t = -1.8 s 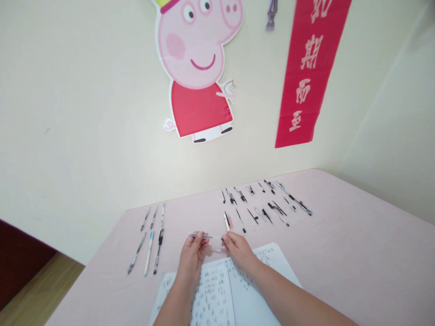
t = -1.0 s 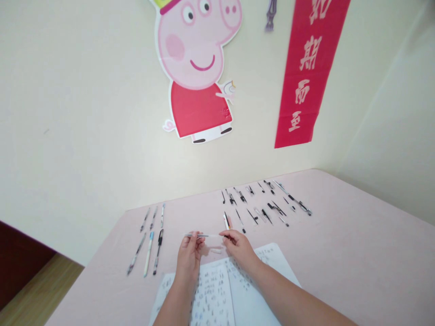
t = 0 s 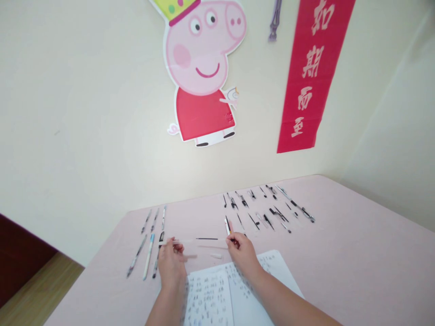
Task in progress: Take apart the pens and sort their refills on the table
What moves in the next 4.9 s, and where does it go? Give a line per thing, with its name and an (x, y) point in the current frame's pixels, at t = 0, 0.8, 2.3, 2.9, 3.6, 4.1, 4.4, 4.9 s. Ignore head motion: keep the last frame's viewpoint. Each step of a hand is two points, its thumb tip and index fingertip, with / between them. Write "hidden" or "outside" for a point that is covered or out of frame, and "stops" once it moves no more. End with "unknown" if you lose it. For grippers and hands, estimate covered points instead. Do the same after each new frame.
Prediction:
clear pen barrel with black end: (170, 244) (206, 264) (210, 256) (211, 253) hidden hidden hidden hidden
thin black ink refill: (207, 239) (211, 250) (207, 248) (209, 247) (211, 238) hidden hidden hidden
left hand: (173, 238)/(175, 241) (211, 250)/(203, 255) (208, 257)/(207, 259) (202, 248)/(203, 250) (196, 241)/(195, 243) stops
right hand: (229, 242)/(226, 243) (227, 248)/(219, 244) (225, 251)/(219, 251) (221, 252)/(217, 250) (210, 259)/(209, 247) (211, 237)/(207, 225) (207, 226)/(208, 219) (207, 209)/(210, 209)

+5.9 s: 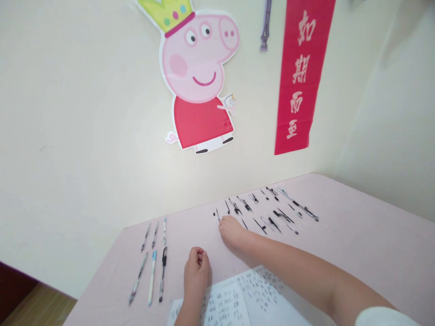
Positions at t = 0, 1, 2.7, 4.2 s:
clear pen with black grip: (162, 274) (162, 274) (162, 274) (165, 254)
left hand: (205, 254)/(204, 256) (205, 254)/(204, 256) (207, 255)/(207, 258) (180, 250)/(182, 247)
right hand: (225, 234)/(224, 235) (216, 225)/(214, 223) (230, 280)/(221, 277) (234, 284)/(221, 278)

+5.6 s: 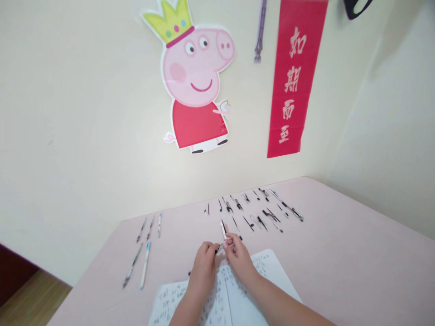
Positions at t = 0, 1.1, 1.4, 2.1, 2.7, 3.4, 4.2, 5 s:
clear pen with black grip: (207, 259) (203, 263) (204, 263) (202, 262) (194, 259) (204, 256) stops
pen cap with black clip: (221, 246) (219, 252) (220, 252) (217, 252) (218, 253) (218, 260) stops
left hand: (215, 256)/(222, 247) (216, 256)/(220, 257) (216, 256)/(221, 256) (216, 255)/(216, 249) (204, 249)/(205, 249) (214, 254)/(218, 253) (215, 257)/(219, 258) (215, 255)/(220, 254)
right hand: (226, 245)/(225, 237) (221, 253)/(216, 252) (221, 253)/(216, 252) (222, 251)/(217, 250) (223, 253)/(218, 249) (221, 249)/(223, 252) (221, 252)/(223, 259) (222, 247)/(224, 260)

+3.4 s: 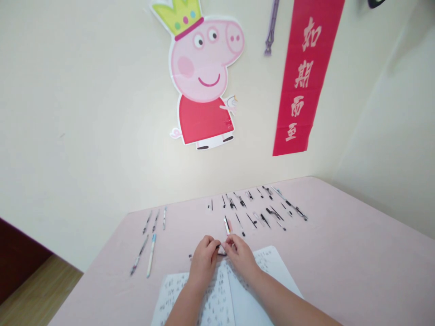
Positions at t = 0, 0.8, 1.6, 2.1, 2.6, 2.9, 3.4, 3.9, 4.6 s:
clear pen with black grip: (207, 249) (208, 247) (207, 246) (207, 247) (207, 247) (207, 246) (205, 245) (205, 242) (186, 237)
thin black ink refill: hidden hidden hidden hidden hidden hidden hidden (222, 245) (216, 238)
left hand: (217, 248)/(221, 247) (218, 250)/(222, 252) (218, 249)/(223, 248) (218, 248)/(222, 248) (220, 249)/(223, 246) (217, 248)/(221, 244) (215, 245)/(219, 242) (216, 246)/(219, 244) (195, 239)/(201, 235)

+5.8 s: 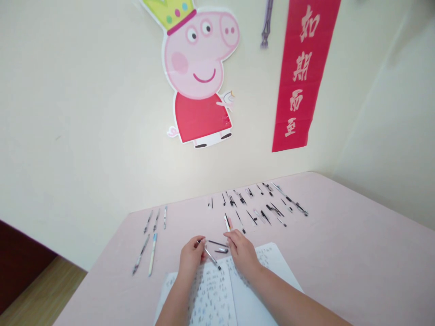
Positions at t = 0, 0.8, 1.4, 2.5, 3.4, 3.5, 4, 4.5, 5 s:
clear pen with black grip: (211, 257) (214, 255) (212, 256) (214, 251) (214, 247) (214, 245) (213, 235) (214, 237) (214, 238)
thin black ink refill: (218, 244) (216, 243) (216, 243) (217, 244) (217, 242) (217, 240) (216, 231) stops
left hand: (206, 239)/(206, 239) (207, 242)/(208, 241) (204, 245)/(205, 248) (209, 250)/(208, 243) (211, 246)/(212, 235) (211, 244)/(212, 233) (210, 232)/(210, 225) (210, 227)/(210, 221) (211, 236)/(212, 224)
right hand: (230, 241)/(223, 236) (224, 249)/(217, 247) (218, 266)/(221, 261) (226, 251)/(223, 246) (217, 247)/(218, 247) (217, 244)/(217, 244) (216, 235)/(217, 236) (216, 254)/(217, 239) (218, 246)/(217, 239)

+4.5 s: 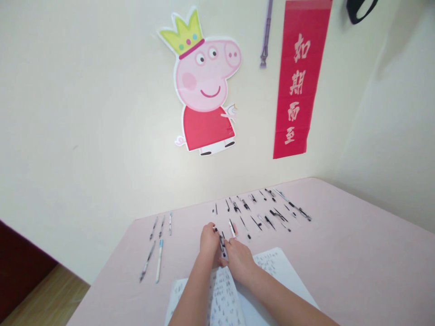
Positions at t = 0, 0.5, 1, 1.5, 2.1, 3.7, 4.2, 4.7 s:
white patterned pen: (171, 223) (171, 223) (171, 223) (171, 223) (171, 223) (171, 223) (174, 220) (190, 232)
left hand: (216, 233)/(216, 226) (217, 241)/(217, 230) (217, 240)/(218, 229) (220, 246)/(218, 233) (215, 242)/(217, 238) (186, 228)/(185, 224) (181, 230)/(178, 235) (193, 241)/(188, 243)
right hand: (223, 259)/(224, 244) (225, 251)/(223, 244) (225, 247)/(223, 239) (229, 249)/(222, 239) (229, 252)/(223, 254) (226, 266)/(221, 272) stops

